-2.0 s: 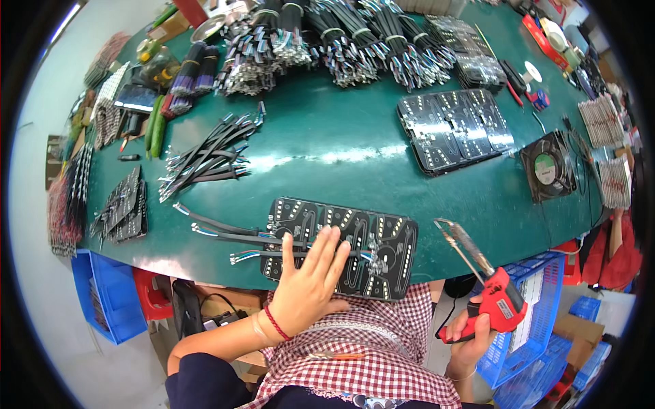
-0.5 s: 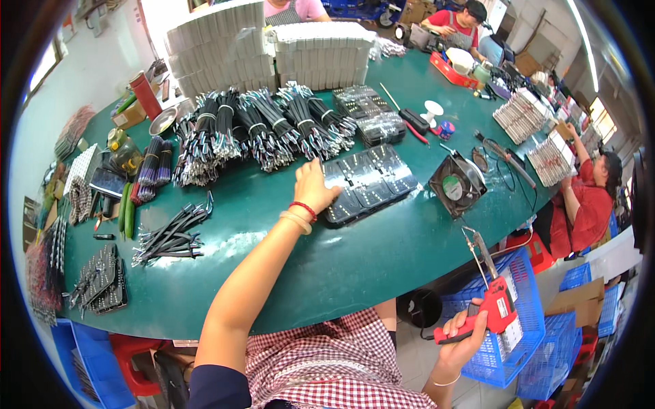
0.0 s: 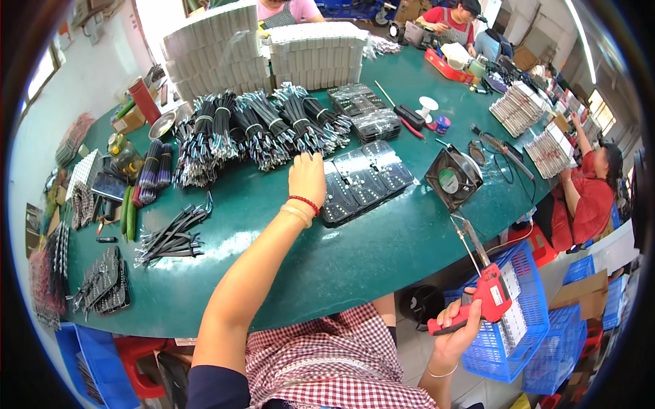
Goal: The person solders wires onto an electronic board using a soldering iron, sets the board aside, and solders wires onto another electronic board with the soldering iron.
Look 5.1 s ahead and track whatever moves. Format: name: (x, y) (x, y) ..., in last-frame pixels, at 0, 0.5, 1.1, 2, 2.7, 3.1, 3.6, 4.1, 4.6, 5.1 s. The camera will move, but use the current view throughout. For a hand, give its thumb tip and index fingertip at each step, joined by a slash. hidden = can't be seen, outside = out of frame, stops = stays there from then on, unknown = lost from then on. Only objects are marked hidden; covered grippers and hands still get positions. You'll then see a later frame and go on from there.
red soldering gun: (489, 290) (492, 293) (494, 295) (379, 271) (354, 279) (360, 280) (346, 288) (378, 305) (364, 312) (367, 314)
black circuit board panel: (363, 179) (363, 179) (323, 259) (308, 273) stops
black sleeved cable: hidden hidden hidden (242, 302) (263, 321) (264, 322) (252, 320) (216, 303) (220, 308) (219, 307)
left hand: (318, 172)/(317, 162) (338, 183)/(322, 161) (300, 232)/(296, 219) (277, 297)/(276, 286) (306, 315)/(295, 309) (303, 315)/(293, 310) (289, 313)/(280, 301) (260, 297)/(250, 290) (262, 299)/(254, 292) (263, 300)/(255, 292)
right hand: (482, 300)/(472, 290) (484, 303)/(474, 292) (488, 304)/(477, 290) (349, 296)/(359, 270) (318, 306)/(331, 282) (322, 304)/(336, 279) (312, 315)/(325, 291) (366, 328)/(366, 314) (353, 335)/(354, 327) (354, 339)/(358, 337)

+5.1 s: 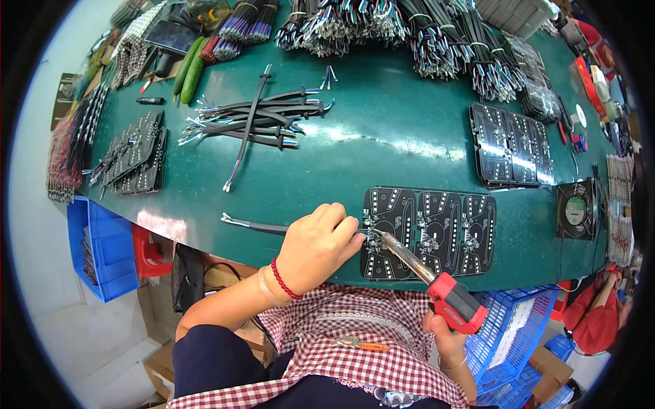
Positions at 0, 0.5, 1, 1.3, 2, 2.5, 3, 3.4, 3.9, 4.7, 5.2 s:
red soldering gun: (452, 300) (451, 302) (458, 301) (456, 300) (459, 303) (455, 306) (454, 305) (460, 304) (463, 301) (471, 302) (526, 291)
black sleeved cable: (291, 230) (290, 229) (290, 230) (290, 228) (288, 229) (287, 230) (287, 232) (288, 233) (289, 234) (288, 237) (351, 242)
black sleeved cable: (248, 127) (248, 127) (248, 127) (248, 127) (248, 127) (248, 127) (248, 127) (248, 127) (248, 127) (248, 127) (241, 109)
right hand: (427, 319)/(430, 318) (425, 320)/(427, 316) (436, 321)/(437, 301) (431, 321)/(431, 305) (436, 324)/(437, 304) (426, 329)/(428, 324) (429, 327)/(430, 319) (439, 325)/(439, 308) (437, 324)/(438, 315) (450, 323)/(446, 307) (514, 300)/(508, 281)

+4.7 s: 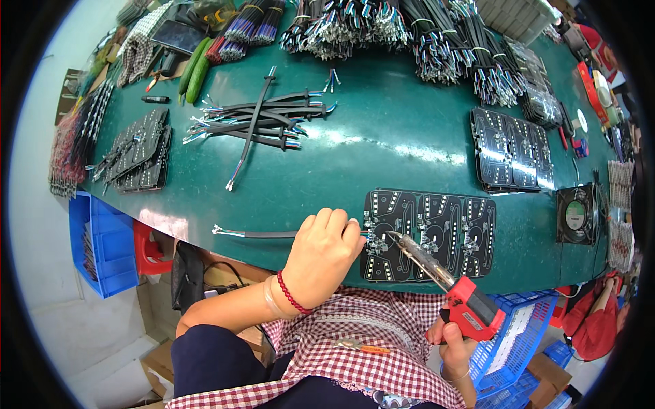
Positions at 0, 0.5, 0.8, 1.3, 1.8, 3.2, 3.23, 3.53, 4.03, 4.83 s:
red soldering gun: (470, 306) (527, 297) (535, 297) (494, 285) (509, 296) (518, 334) (518, 335) (521, 339) (538, 352) (559, 352)
black sleeved cable: (290, 235) (330, 226) stops
black sleeved cable: (252, 127) (247, 109) (324, 230) (398, 289) hidden (456, 320) (456, 322) (460, 328) (466, 345) hidden
left hand: (356, 242)/(353, 226) (258, 101)/(246, 92) (371, 213)/(382, 192) (419, 300)/(422, 289) (412, 275)/(392, 278) (447, 318)/(448, 315) (447, 319)/(447, 316) (457, 328)/(453, 324) (462, 343)/(469, 335) (400, 285)/(412, 271)
right hand: (449, 326)/(445, 310) (513, 304)/(507, 285) (494, 300)/(505, 277) (432, 289)/(423, 280) (437, 292)/(455, 278) (458, 315)/(470, 292) (460, 315)/(472, 291) (464, 319)/(480, 294) (491, 329)/(508, 307) (548, 353)/(544, 339)

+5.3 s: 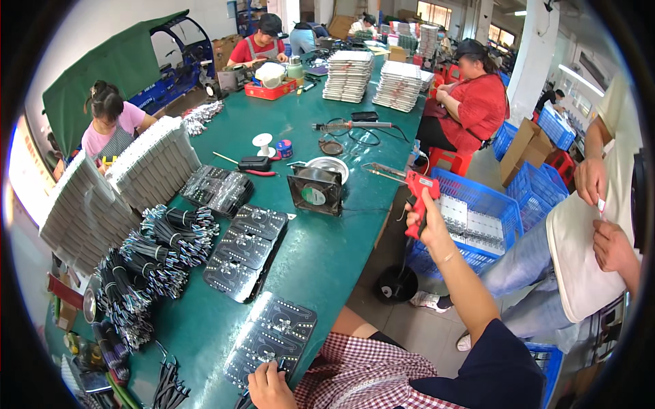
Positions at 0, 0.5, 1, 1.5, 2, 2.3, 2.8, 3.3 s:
red soldering gun: (421, 188) (378, 154) (370, 156) stops
right hand: (426, 187)/(414, 194) (379, 147)/(372, 153) (373, 163)/(386, 175) (323, 282)/(316, 271) (272, 388)/(245, 377) outside outside outside

